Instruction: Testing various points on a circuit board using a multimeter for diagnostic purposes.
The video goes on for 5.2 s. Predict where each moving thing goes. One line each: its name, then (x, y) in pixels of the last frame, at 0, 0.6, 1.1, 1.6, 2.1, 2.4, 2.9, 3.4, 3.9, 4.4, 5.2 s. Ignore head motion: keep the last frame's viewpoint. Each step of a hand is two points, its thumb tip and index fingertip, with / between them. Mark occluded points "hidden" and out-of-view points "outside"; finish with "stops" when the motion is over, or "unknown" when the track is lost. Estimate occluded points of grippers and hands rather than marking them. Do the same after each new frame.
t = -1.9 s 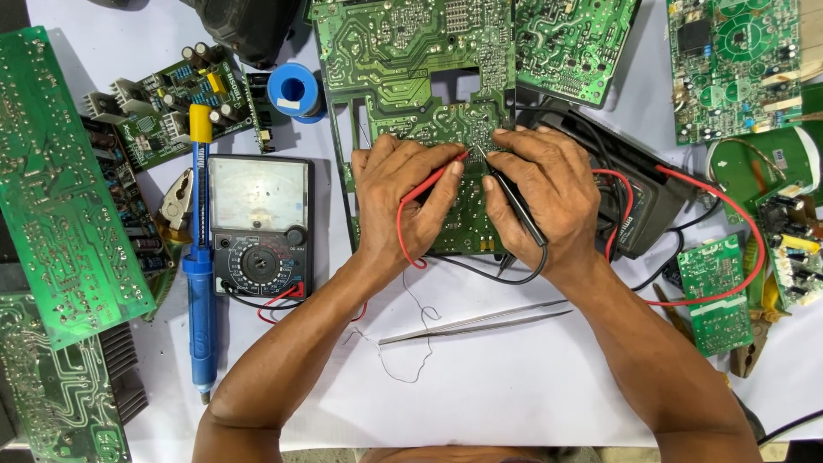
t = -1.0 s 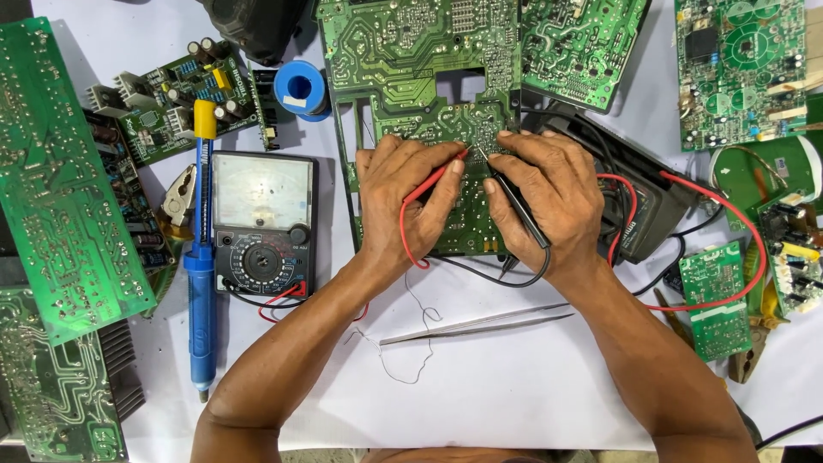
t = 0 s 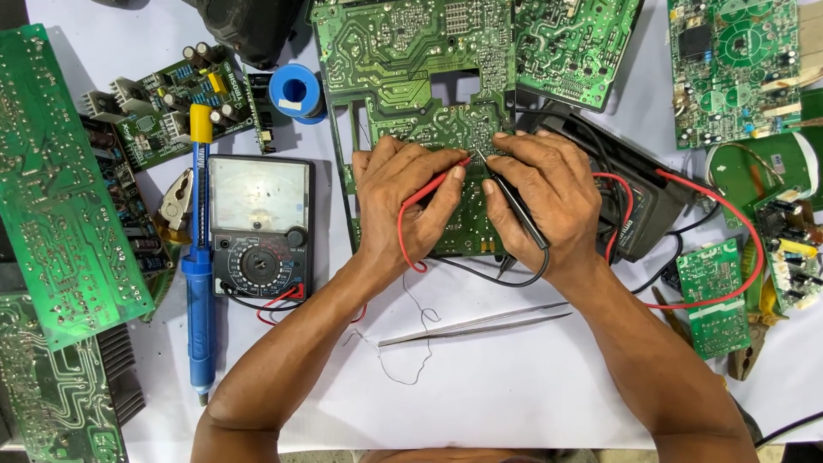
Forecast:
left hand: (463, 172)/(468, 157) (457, 172)/(462, 163) (459, 173)/(464, 163) (466, 174)/(470, 162) (459, 172)/(464, 162) (458, 172)/(463, 163) (445, 170)/(450, 165) (451, 170)/(456, 163) (445, 169)/(450, 164) (446, 170)/(451, 165) (454, 169)/(456, 161)

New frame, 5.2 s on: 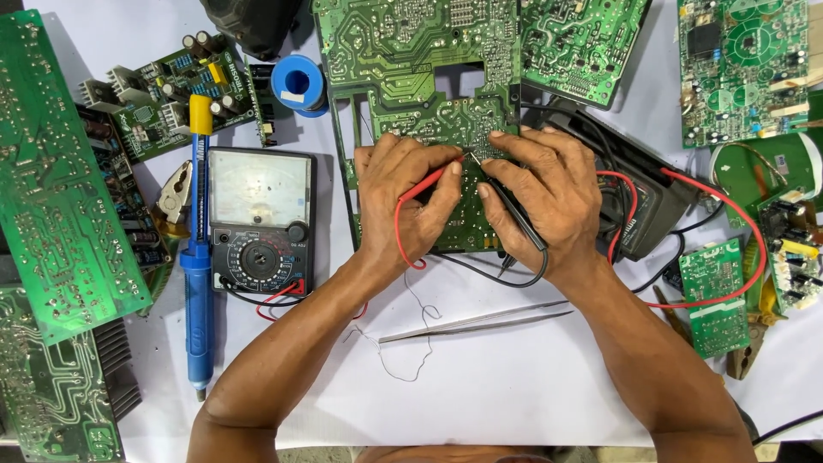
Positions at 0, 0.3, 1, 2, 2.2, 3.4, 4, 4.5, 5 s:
red multimeter probe: (431, 179) (428, 182) (431, 181) (439, 181) (435, 180) (413, 188) (401, 198) stops
black multimeter probe: (513, 208) (516, 209) (517, 214) (523, 214) (522, 215) (514, 217) (495, 219) (493, 217) (484, 224)
left hand: (460, 164)/(463, 156) (456, 165)/(461, 157) (458, 168)/(463, 163) (468, 170)/(471, 160) (465, 167)/(467, 160) (439, 171)/(442, 159) (428, 185)/(432, 176) stops
right hand: (481, 180)/(483, 168) (481, 182)/(485, 170) (482, 188)/(488, 179) (489, 184)/(492, 177) (487, 185)/(493, 179) (479, 193)/(485, 183) (460, 193)/(469, 179) (456, 191)/(460, 184) (453, 196)/(457, 182)

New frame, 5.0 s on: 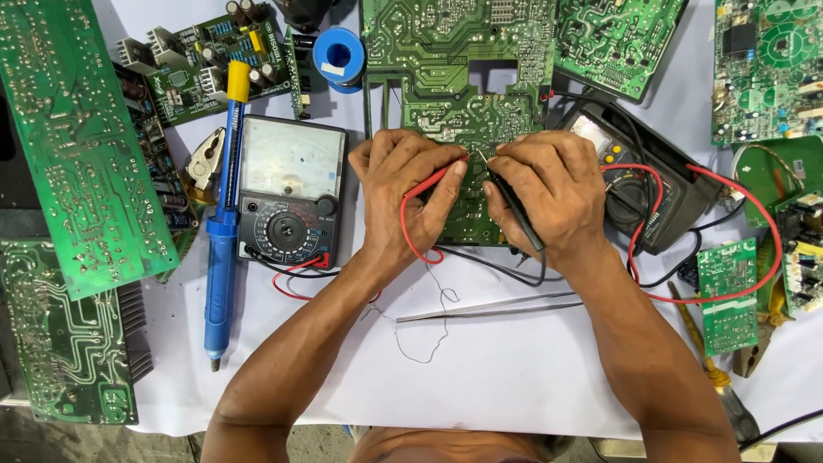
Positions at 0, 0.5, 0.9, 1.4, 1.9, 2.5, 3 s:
left hand: (465, 165)/(467, 156) (467, 163)/(469, 152) (462, 162)/(467, 151) (461, 162)/(468, 156) (465, 160)/(467, 146) (447, 156)/(452, 149) (452, 164)/(456, 167)

